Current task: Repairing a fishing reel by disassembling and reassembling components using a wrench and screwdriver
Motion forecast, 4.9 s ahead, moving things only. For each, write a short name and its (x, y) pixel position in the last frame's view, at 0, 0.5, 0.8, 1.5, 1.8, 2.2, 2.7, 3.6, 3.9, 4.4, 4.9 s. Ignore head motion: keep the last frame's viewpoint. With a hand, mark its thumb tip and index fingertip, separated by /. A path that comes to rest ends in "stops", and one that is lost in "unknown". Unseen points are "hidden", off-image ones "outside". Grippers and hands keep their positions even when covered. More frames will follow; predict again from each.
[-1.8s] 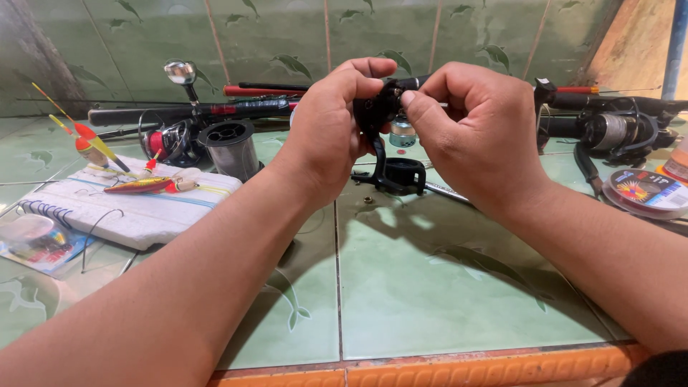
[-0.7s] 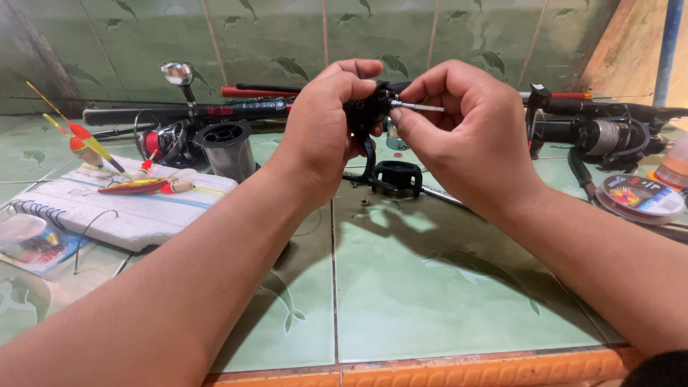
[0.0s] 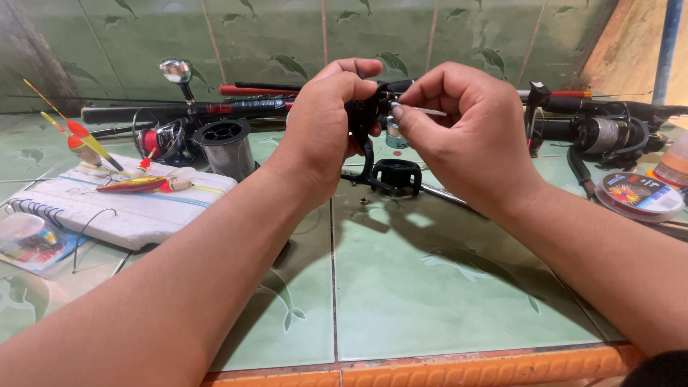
black fishing reel body: (368, 117) (368, 117) (367, 116) (369, 115) (370, 115) (372, 114) (375, 110) (362, 87) (348, 99) (348, 105) (350, 104)
red-handled screwdriver: hidden hidden hidden hidden hidden hidden hidden (455, 158) (455, 158) (442, 164) (425, 94)
left hand: (361, 89)/(380, 68) (362, 89)/(378, 68) (361, 88)/(380, 68) (363, 88)/(381, 68) (364, 90)/(383, 69) (367, 89)/(383, 67) (368, 92)/(385, 63) (351, 84)/(343, 59) (316, 81)/(350, 85) (326, 70)/(339, 96) (330, 69)/(362, 86)
right hand: (403, 115)/(408, 113) (402, 116)/(411, 99) (403, 118)/(406, 109) (404, 112)/(410, 117) (409, 109)/(410, 128) (410, 106)/(408, 126) (415, 99)/(408, 128) (466, 56)/(450, 78) (479, 51)/(467, 74) (449, 171)/(434, 170) (429, 103)/(419, 91)

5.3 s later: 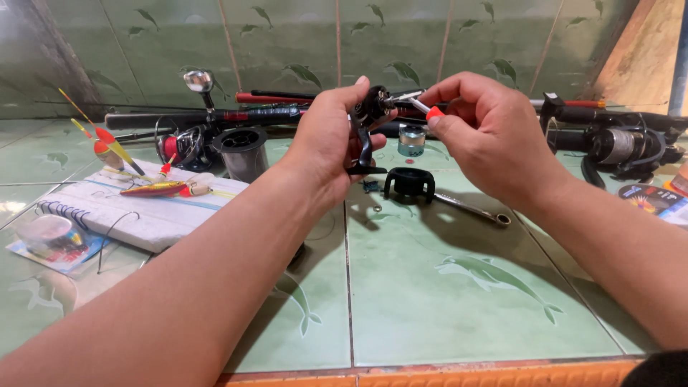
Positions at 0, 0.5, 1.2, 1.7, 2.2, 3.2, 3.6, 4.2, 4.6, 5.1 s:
black fishing reel body: (369, 116) (370, 117) (373, 119) (374, 118) (375, 118) (385, 110) (386, 117) stops
red-handled screwdriver: (433, 114) (422, 119) (421, 119) (424, 117) (432, 121) (453, 139) (455, 138) (425, 122) (421, 119) (433, 120)
left hand: (355, 80)/(384, 103) (356, 83)/(385, 103) (363, 82)/(385, 107) (366, 82)/(385, 105) (372, 80)/(380, 94) (400, 83)/(391, 96) (397, 93)/(397, 100) (385, 83)/(396, 102) (385, 82)/(396, 97) (384, 81)/(393, 91)
right hand: (436, 122)/(424, 111) (428, 126)/(419, 126) (428, 127)/(419, 127) (431, 122)/(419, 124) (429, 130)/(420, 127) (445, 112)/(424, 154) (440, 116)/(431, 134) (432, 125)/(413, 129) (431, 122)/(414, 128) (441, 125)/(413, 116)

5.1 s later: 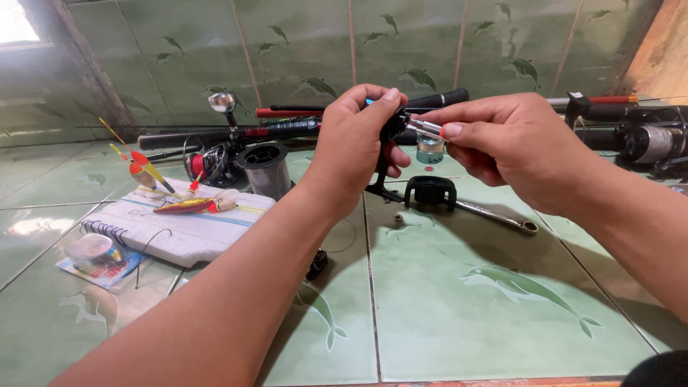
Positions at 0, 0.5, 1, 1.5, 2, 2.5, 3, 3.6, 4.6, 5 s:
black fishing reel body: (392, 128) (393, 127) (376, 117) (375, 116) (373, 116) stops
red-handled screwdriver: (441, 131) (433, 130) (432, 129) (454, 128) (440, 129) (469, 120) (442, 124) (472, 127) (451, 122) (471, 116)
left hand: (391, 94)/(401, 102) (394, 100)/(404, 100) (413, 111)/(403, 109) (416, 113)/(400, 107) (412, 112)/(396, 106) stops
right hand: (451, 134)/(422, 126) (449, 135)/(429, 123) (446, 134)/(434, 125) (463, 102)/(451, 88) (447, 121)/(426, 123) (442, 125)/(435, 111) (448, 118)/(437, 103) (443, 130)/(436, 111) (463, 101)/(471, 72) (454, 119)/(463, 94)

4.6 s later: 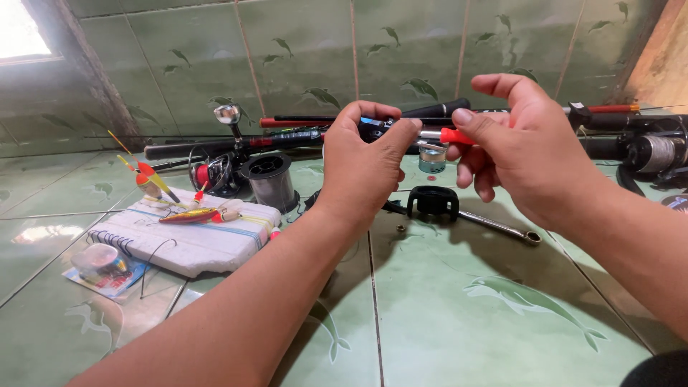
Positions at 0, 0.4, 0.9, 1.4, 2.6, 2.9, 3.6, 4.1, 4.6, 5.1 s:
black fishing reel body: (373, 130) (372, 130) (371, 129) (371, 129) (371, 128) (371, 131) (392, 146) (398, 149) stops
red-handled screwdriver: (454, 135) (474, 130) (469, 135) (455, 135) (471, 132) (447, 138) (445, 145) (431, 150) (468, 169) (471, 171)
left hand: (412, 124)/(397, 119) (410, 124)/(393, 118) (407, 124)/(393, 117) (410, 122)/(395, 116) (408, 123)/(393, 116) (409, 128)/(394, 119) (389, 120)/(391, 124) (393, 124)/(399, 127) (399, 130)/(403, 136) (392, 128)/(398, 135)
right hand: (466, 115)/(473, 86) (457, 133)/(465, 108) (452, 136)/(454, 109) (468, 112)/(453, 107) (451, 138)/(455, 99) (452, 126)/(447, 116) (446, 130)/(437, 131) (444, 153)/(421, 147) (447, 152)/(423, 150) (447, 157)/(426, 146)

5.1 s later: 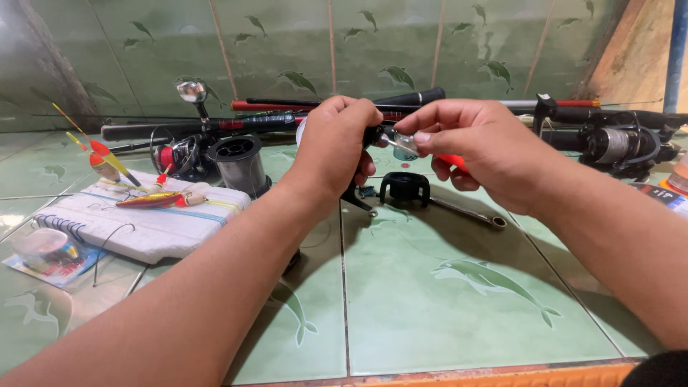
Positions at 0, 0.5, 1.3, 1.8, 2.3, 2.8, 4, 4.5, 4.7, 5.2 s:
black fishing reel body: (374, 138) (350, 132) (338, 130) (340, 134) (346, 148) (354, 155) (359, 157) (354, 152) stops
red-handled screwdriver: (445, 158) hidden hidden hidden hidden hidden hidden hidden (446, 168) (447, 173)
black reel rotor: (404, 188) (404, 188) (404, 188) (392, 191) (395, 204) (398, 201) (405, 201) stops
left hand: (368, 112)/(375, 120) (343, 101)/(360, 112) (329, 97)/(345, 102) (333, 101)/(349, 112) (356, 122)/(352, 128) (361, 124)/(369, 136) (368, 128)/(378, 141) (362, 120)/(370, 134) stops
right hand: (422, 144)/(402, 132) (434, 188)/(413, 196) (442, 198)/(423, 207) (417, 180)/(404, 179) (414, 208)/(412, 199) (422, 209)/(415, 209) (425, 193)/(411, 191) (421, 185)/(412, 181) (429, 183)/(417, 180) (421, 194)/(417, 193)

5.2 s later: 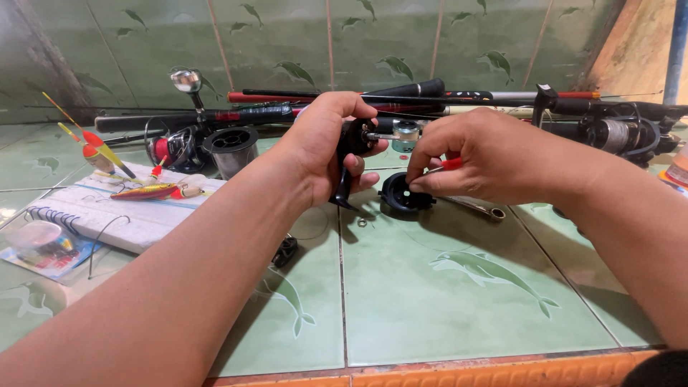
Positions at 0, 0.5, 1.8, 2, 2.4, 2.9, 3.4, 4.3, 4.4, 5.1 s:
black fishing reel body: (355, 143) (369, 134) (382, 134) stops
red-handled screwdriver: (449, 164) (447, 124) (446, 124) (446, 122) (447, 119) (444, 122) (446, 119) (442, 116) (442, 114) (440, 120)
left hand: (361, 110)/(371, 125) (364, 99)/(388, 120) (379, 106)/(409, 123) (377, 102)/(408, 124) (379, 101)/(412, 123) (383, 104)/(406, 121) (381, 103)/(408, 129) (381, 102)/(408, 126) (379, 101)/(406, 125) (380, 102)/(411, 123)
right hand: (423, 187)/(418, 185) (414, 138)/(408, 120) (412, 134)/(401, 120) (413, 132)/(407, 123) (410, 132)/(407, 119) (412, 138)/(402, 115) (415, 130)/(404, 119) (419, 129)/(402, 116) (418, 128)/(403, 116) (416, 135)/(401, 117)

